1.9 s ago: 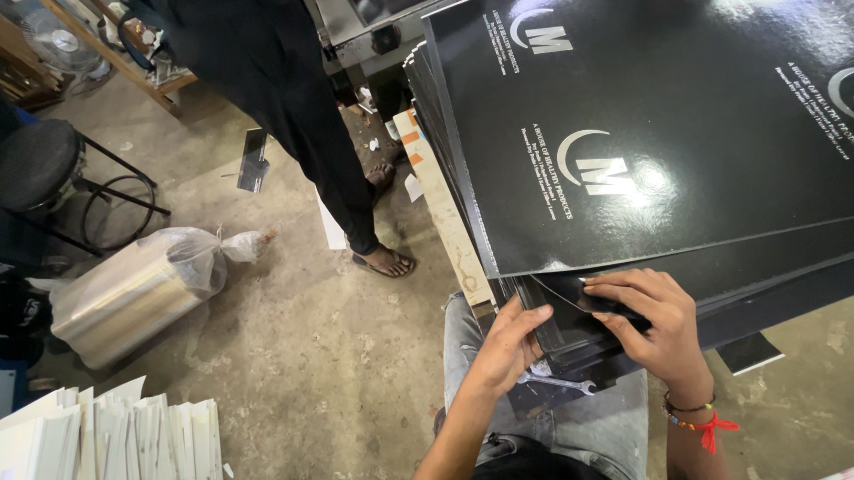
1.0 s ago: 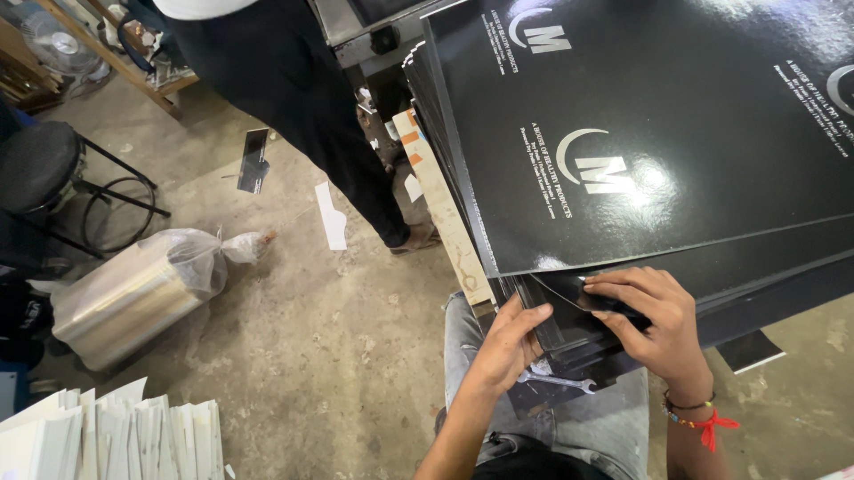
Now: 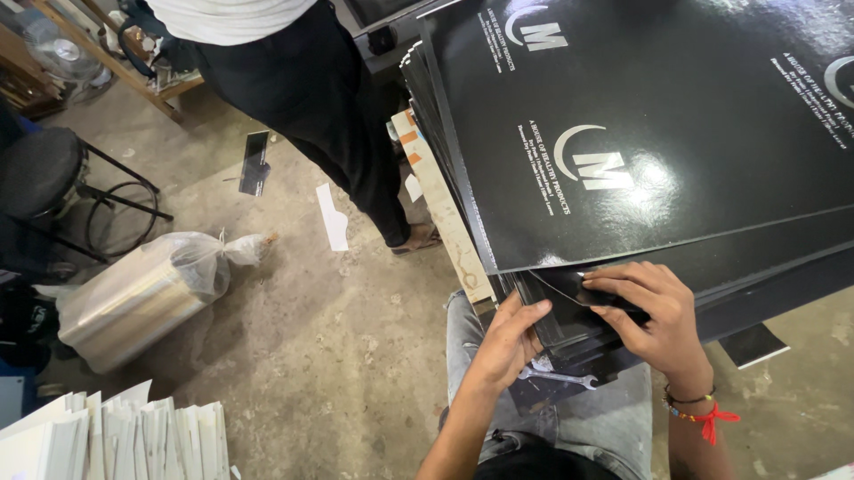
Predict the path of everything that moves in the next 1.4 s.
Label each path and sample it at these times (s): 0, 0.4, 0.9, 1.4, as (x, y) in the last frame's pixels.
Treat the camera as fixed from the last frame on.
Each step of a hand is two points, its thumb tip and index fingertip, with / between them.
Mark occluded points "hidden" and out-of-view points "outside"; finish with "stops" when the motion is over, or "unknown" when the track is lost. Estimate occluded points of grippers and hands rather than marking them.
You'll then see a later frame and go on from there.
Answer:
left hand: (543, 304)/(553, 283) (543, 303)/(553, 283) (543, 304)/(552, 283) (554, 347)/(551, 357)

